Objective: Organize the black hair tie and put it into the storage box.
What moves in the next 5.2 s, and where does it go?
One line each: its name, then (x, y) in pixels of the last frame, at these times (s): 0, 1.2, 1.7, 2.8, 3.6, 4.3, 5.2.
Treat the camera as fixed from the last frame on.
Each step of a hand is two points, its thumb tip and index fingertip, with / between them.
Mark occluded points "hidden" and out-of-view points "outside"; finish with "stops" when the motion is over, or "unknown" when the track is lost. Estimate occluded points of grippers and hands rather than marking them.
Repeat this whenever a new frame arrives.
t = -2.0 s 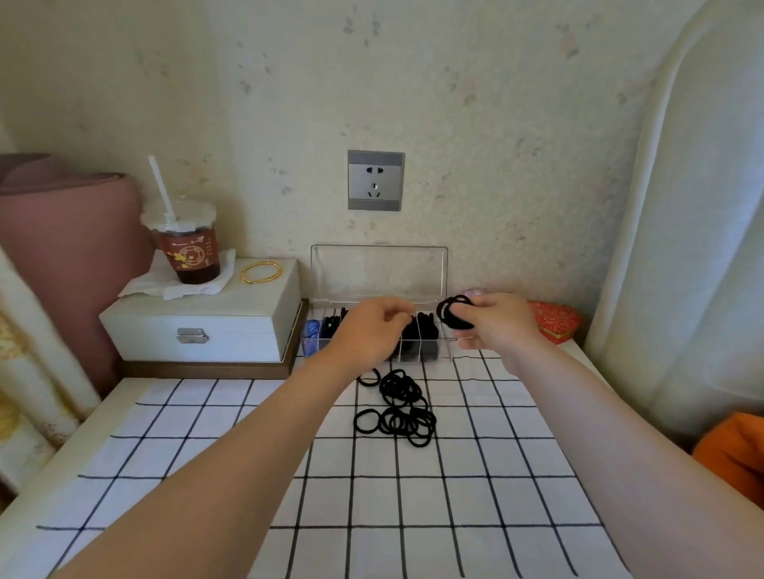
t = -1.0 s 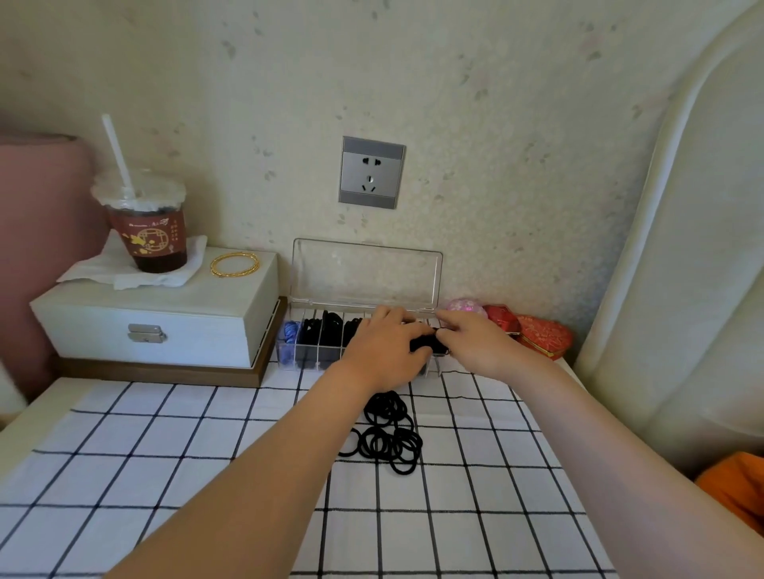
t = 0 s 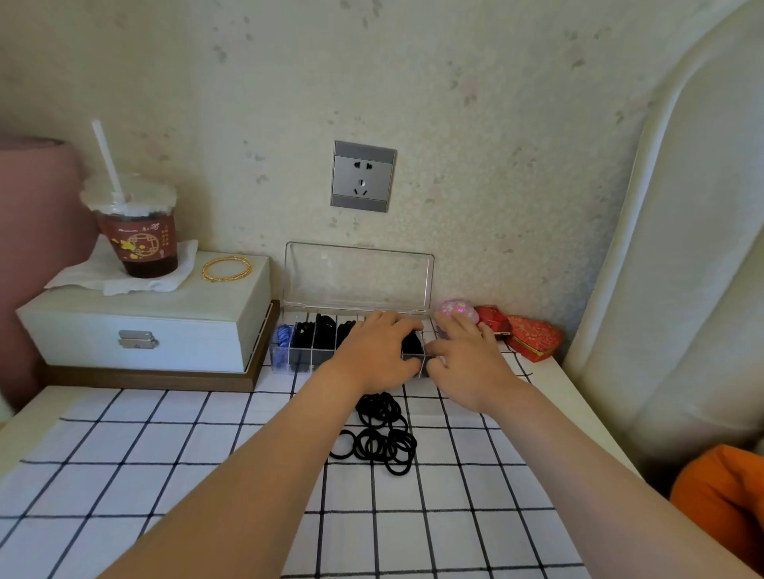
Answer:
bunch of black hair ties: (378, 409) (378, 409) (378, 409) (350, 414) (373, 419) (366, 443) (367, 407)
left hand: (417, 358)/(422, 321) (326, 426)/(343, 380) (328, 420)/(356, 399) (337, 394)/(348, 391) (338, 400)/(354, 400) (329, 437)/(343, 434) (362, 400)/(374, 406)
right hand: (431, 358)/(418, 355) (373, 425)/(359, 383) (389, 403)/(365, 401) (377, 431)/(365, 423) (407, 414)/(387, 407) (403, 425)/(392, 428) (371, 391)/(352, 392)

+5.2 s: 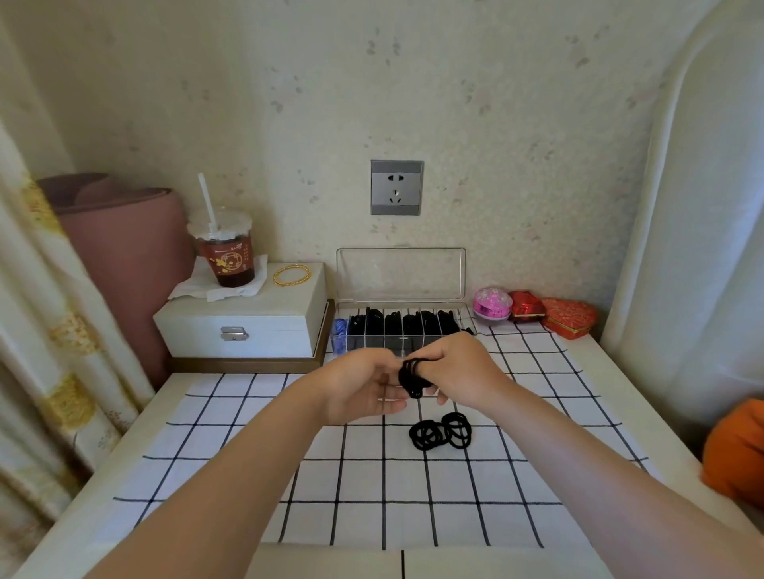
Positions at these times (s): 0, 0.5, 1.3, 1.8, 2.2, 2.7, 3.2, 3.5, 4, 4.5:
bunch of black hair ties: (413, 377) (407, 370) (419, 374) (427, 358) (454, 337) (472, 294) (450, 313) (456, 316) hidden hidden
left hand: (409, 369)/(418, 375) (399, 369)/(414, 363) (418, 358)/(428, 363) (418, 357)/(432, 347) (439, 336)/(436, 323) (442, 306)/(446, 300) (453, 317)/(451, 296) (460, 322)/(458, 299) (455, 321)/(450, 298) (457, 326)/(452, 308)
right hand: (416, 364)/(400, 365) (408, 368)/(399, 359) (415, 361)/(418, 361) (419, 352)/(420, 344) (443, 332)/(439, 334) (473, 293)/(476, 293) (459, 312)/(456, 318) (468, 316)/(453, 323) (466, 322)/(452, 326) (478, 316)/(461, 313)

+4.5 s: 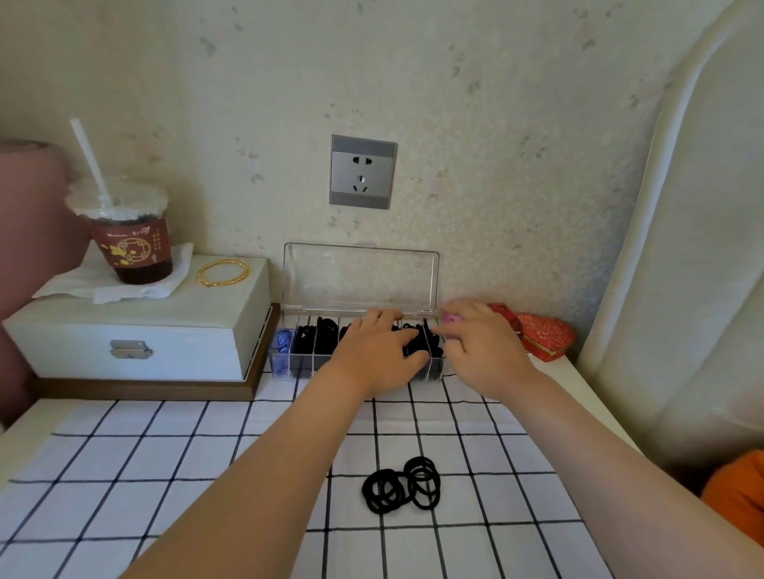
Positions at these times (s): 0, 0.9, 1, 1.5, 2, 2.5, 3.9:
bunch of black hair ties: (402, 486) (402, 486) (402, 486) (402, 486) (400, 466) (406, 477) (400, 436)
left hand: (427, 347)/(420, 322) (422, 358)/(423, 321) (413, 370)/(413, 346) (381, 465)/(405, 447) (375, 446)/(384, 441) (389, 473)/(384, 472) (399, 441)/(406, 435)
right hand: (453, 337)/(431, 329) (442, 347)/(425, 339) (439, 363)/(417, 355) (421, 476)/(393, 446) (429, 448)/(413, 453) (411, 442)/(403, 448) (399, 423)/(398, 428)

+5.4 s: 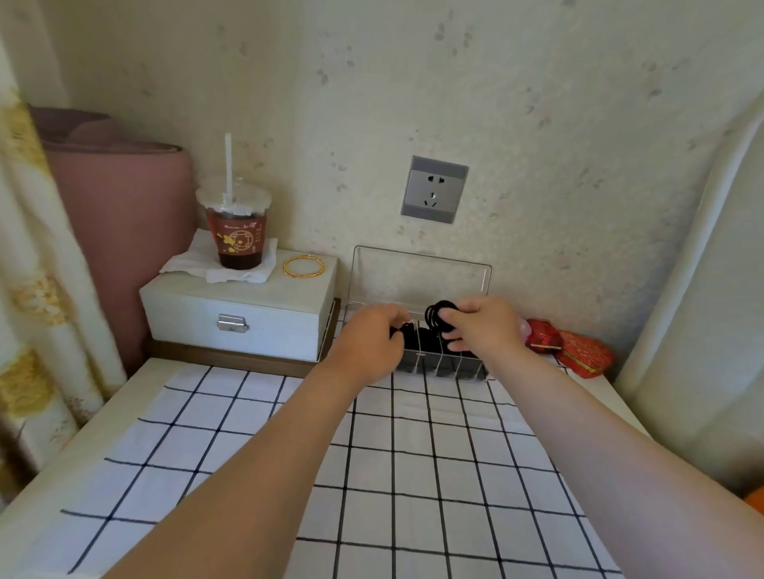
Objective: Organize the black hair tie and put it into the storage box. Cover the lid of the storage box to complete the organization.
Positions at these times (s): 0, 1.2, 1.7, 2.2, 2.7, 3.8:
bunch of black hair ties: (442, 316) (410, 332) hidden hidden hidden hidden
clear plastic storage box lid: (419, 283) (419, 283) (419, 283) (422, 284) (425, 315) (419, 326)
left hand: (399, 332)/(411, 313) (410, 326)/(412, 305) (392, 291)/(391, 258) (383, 257)/(360, 223) (373, 316)/(380, 301) (368, 342)/(386, 305)
right hand: (442, 314)/(443, 313) (426, 337)/(428, 355) (474, 291)/(454, 279) (488, 276)/(488, 252) (480, 339)/(478, 319) (474, 365)/(467, 326)

